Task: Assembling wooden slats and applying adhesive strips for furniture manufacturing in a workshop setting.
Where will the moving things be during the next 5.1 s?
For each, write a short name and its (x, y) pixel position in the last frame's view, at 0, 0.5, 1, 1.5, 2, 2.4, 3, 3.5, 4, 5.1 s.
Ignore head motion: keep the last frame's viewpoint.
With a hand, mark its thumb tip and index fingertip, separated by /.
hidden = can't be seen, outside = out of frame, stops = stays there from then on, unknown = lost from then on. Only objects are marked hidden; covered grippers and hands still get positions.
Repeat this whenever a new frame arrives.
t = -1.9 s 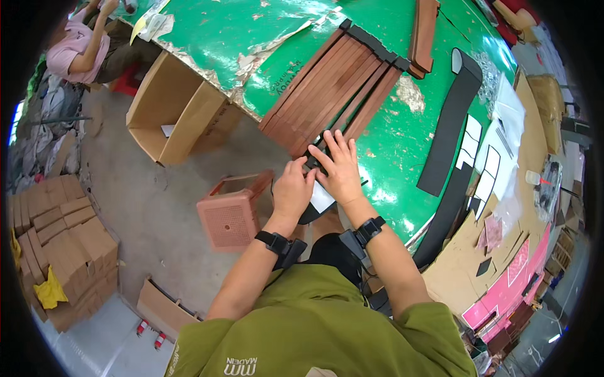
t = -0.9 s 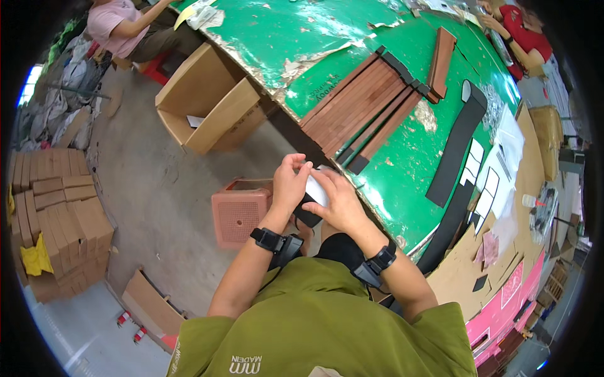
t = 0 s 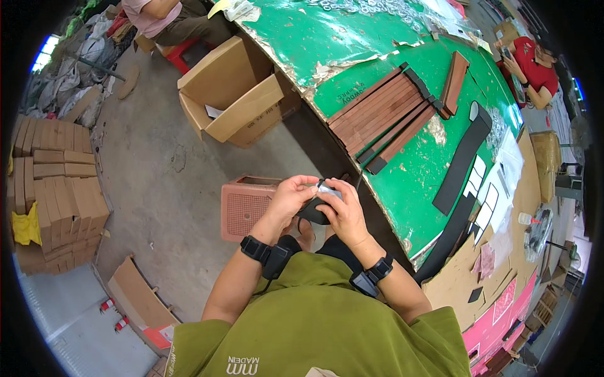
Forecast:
black adhesive foam sheet with white backing: (318, 205) (325, 201) (335, 195) (324, 199) (346, 193) (348, 196) (351, 197) (348, 196) (346, 196) (255, 216)
bundle of brown wooden slats: (400, 137) (400, 137) (400, 137) (400, 137) (404, 130) (406, 129) (408, 128) (406, 128) (409, 127) (412, 140)
left hand: (314, 187)/(317, 180) (320, 169)/(322, 175) (338, 175)/(336, 166) (328, 179)/(322, 174) (352, 172)/(346, 165) (350, 172)/(345, 166) (351, 171)/(345, 165) (351, 173)/(344, 166) (348, 171)/(343, 165) (245, 194)/(240, 185)
right hand: (320, 209)/(322, 194) (327, 204)/(329, 198) (348, 175)/(346, 171) (349, 172)/(366, 145) (356, 175)/(365, 153) (358, 174)/(367, 149) (357, 174)/(366, 149) (357, 172)/(353, 155) (355, 172)/(353, 152) (401, 149)/(416, 143)

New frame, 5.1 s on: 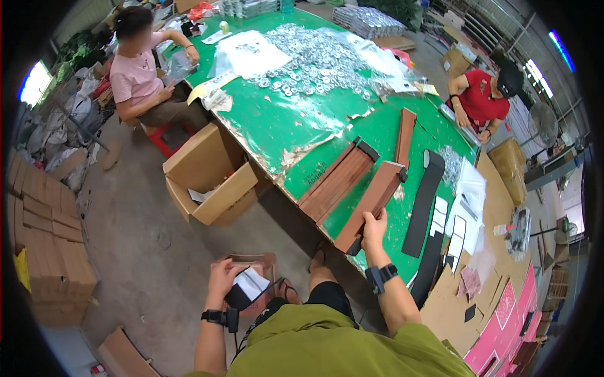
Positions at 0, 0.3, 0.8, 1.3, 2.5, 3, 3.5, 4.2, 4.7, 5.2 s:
black adhesive foam sheet with white backing: (246, 287) (245, 290) (235, 256) (250, 235) (312, 267) (317, 257) (325, 255) stops
bundle of brown wooden slats: (374, 203) (312, 161) (273, 131) stops
left hand: (236, 269)/(230, 261) (239, 270)/(233, 263) (233, 241)/(227, 240) (237, 219)/(233, 216) (313, 254)/(308, 246) (315, 241)/(309, 237) (325, 235)/(320, 229) stops
right hand: (365, 213)/(378, 204) (312, 165)/(324, 158) (274, 139)/(281, 131) (250, 235)/(243, 225) (314, 245)/(314, 244) (317, 234)/(329, 215) (328, 238)/(333, 215) stops

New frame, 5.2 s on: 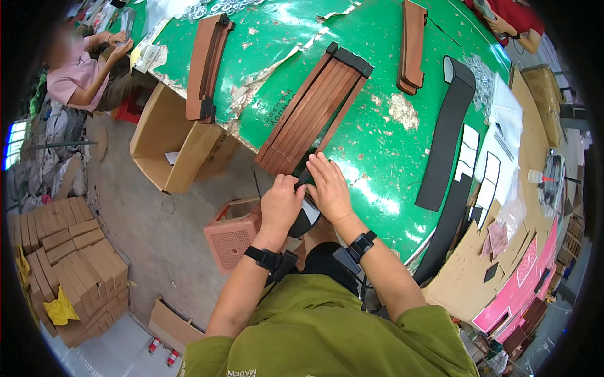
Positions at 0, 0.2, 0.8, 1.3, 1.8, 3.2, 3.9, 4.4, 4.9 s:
black adhesive foam sheet with white backing: (305, 218) (304, 219) (305, 219) (304, 220) (306, 218) (305, 220) (303, 223) (284, 219) (281, 240)
left hand: (303, 187)/(295, 182) (303, 188)/(295, 183) (302, 187)/(295, 182) (301, 186)/(294, 181) (302, 188)/(294, 183) (303, 193)/(294, 184) (299, 191)/(290, 183) (273, 192)/(263, 185) (277, 214)/(268, 199)

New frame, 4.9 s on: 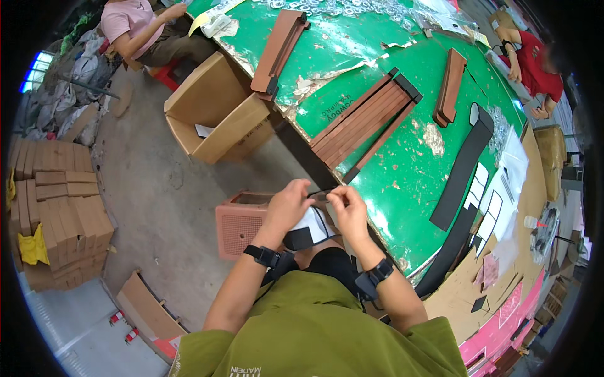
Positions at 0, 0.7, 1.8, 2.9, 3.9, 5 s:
black adhesive foam sheet with white backing: (310, 226) (322, 204) (332, 208) (333, 209) (331, 208) (308, 218)
brown wooden slat with black pads: (371, 134) (371, 134) (381, 131) (380, 131) (380, 130) (385, 134)
left hand: (310, 201)/(305, 186) (319, 188)/(315, 182) (336, 180)/(331, 172) (334, 180)/(329, 173) (334, 181)/(328, 176) (303, 191)/(299, 180)
right hand: (330, 196)/(334, 194) (340, 175)/(357, 155) (338, 184)/(349, 165) (337, 182)/(347, 164) (335, 184)/(339, 158) (319, 208)/(320, 205)

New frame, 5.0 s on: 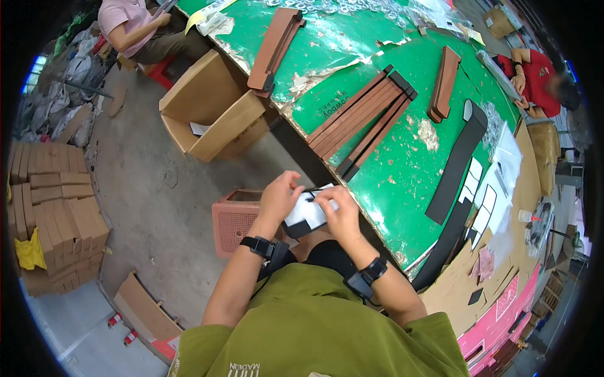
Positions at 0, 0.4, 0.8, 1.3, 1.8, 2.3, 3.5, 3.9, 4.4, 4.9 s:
black adhesive foam sheet with white backing: (306, 213) (317, 209) (318, 201) (328, 200) (329, 200) (329, 199) (327, 199) (327, 200) (314, 195) (301, 195)
brown wooden slat with black pads: (362, 123) (362, 123) (366, 128) (376, 123) stops
left hand: (301, 187)/(296, 176) (322, 189)/(318, 181) (318, 181)/(313, 174) (333, 170)/(327, 164) (332, 170)/(327, 165) (331, 169)/(327, 165) (331, 172)/(324, 165) (331, 173)/(325, 168) (310, 170)/(302, 162) (286, 178)/(280, 173)
right hand: (317, 203)/(318, 200) (330, 175)/(337, 163) (329, 170)/(341, 150) (335, 174)/(344, 152) (335, 174)/(344, 149) (333, 176)/(344, 148) (332, 177)/(337, 148) (331, 173)/(339, 146) (331, 176)/(340, 150) (300, 221)/(295, 216)

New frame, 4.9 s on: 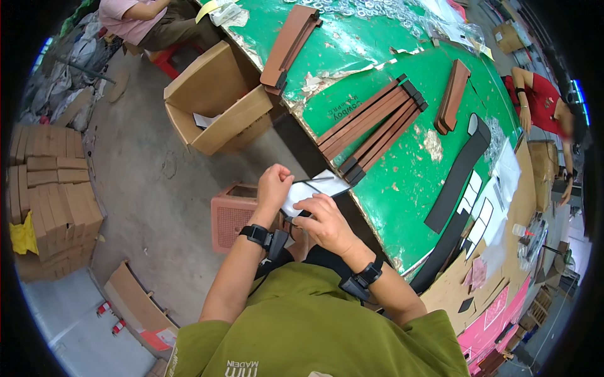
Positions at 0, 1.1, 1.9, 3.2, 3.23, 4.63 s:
black adhesive foam sheet with white backing: (308, 196) (326, 199) (332, 198) (326, 200) (326, 199) (322, 205)
brown wooden slat with black pads: (367, 127) (377, 129) (381, 128) (385, 127) (387, 127) (378, 129)
left hand: (293, 178)/(286, 172) (329, 174)/(324, 167) (336, 168)/(331, 163) (327, 170)/(320, 160) (325, 169)/(317, 159) (324, 183)/(320, 175)
right hand: (306, 223)/(302, 217) (336, 173)/(347, 154) (338, 173)/(348, 151) (334, 173)/(345, 145) (336, 175)/(349, 147) (332, 180)/(338, 164)

